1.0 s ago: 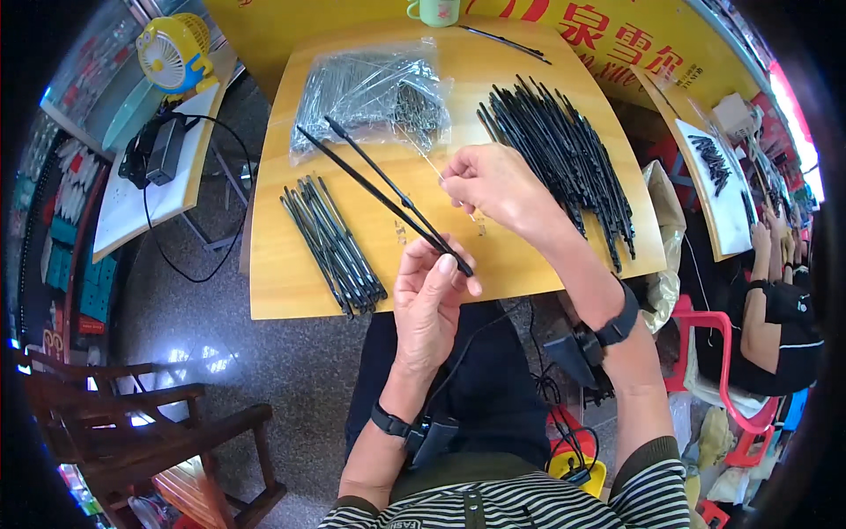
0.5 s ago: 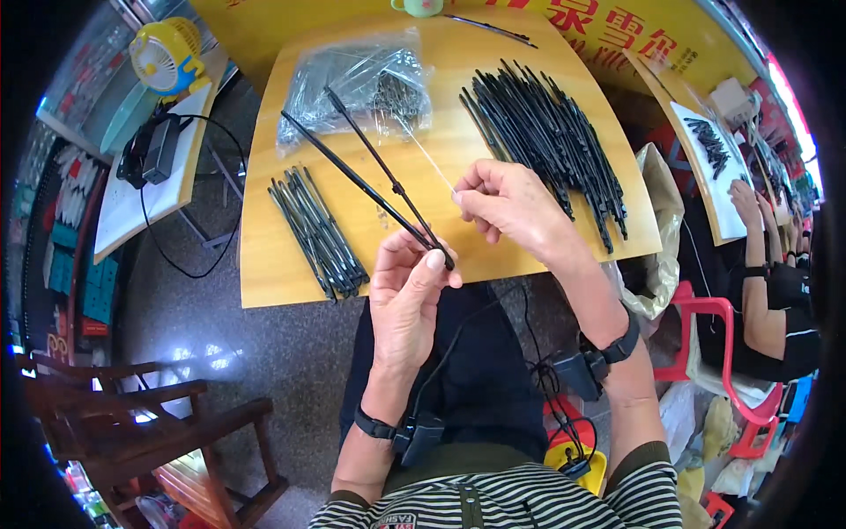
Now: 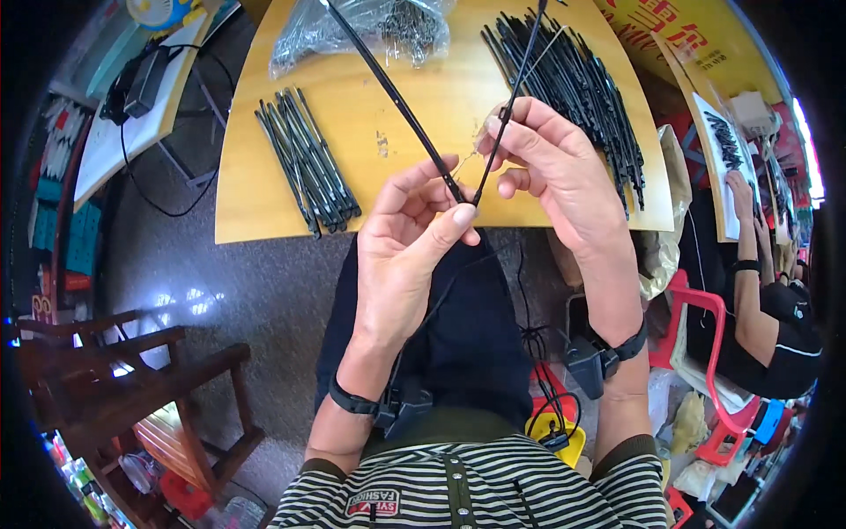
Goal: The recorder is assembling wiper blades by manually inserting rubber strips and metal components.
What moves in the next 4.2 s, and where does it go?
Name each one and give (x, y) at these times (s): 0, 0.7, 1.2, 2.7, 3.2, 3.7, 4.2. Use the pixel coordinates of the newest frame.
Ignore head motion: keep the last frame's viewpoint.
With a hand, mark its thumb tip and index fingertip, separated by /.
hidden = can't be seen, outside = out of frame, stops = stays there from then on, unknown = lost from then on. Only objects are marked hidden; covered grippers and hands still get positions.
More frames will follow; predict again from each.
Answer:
black hinged rod assembly: (407, 114) (417, 122) (424, 121) (467, 146) (452, 152) (412, 155) (273, 171)
thin silver metal wire: (513, 95) (508, 121) (501, 113) (518, 103) hidden hidden hidden
left hand: (466, 211)/(447, 160) (465, 212)/(450, 155) (463, 217)/(458, 170) (468, 235)/(461, 220) (459, 203)/(462, 189) (420, 210)/(428, 198) (303, 203)/(299, 198)
right hand: (506, 121)/(494, 127) (515, 132)/(500, 138) (503, 126)/(499, 141) (508, 123)/(497, 123) (473, 141)/(469, 142) (428, 186)/(437, 178) (345, 175)/(350, 157)

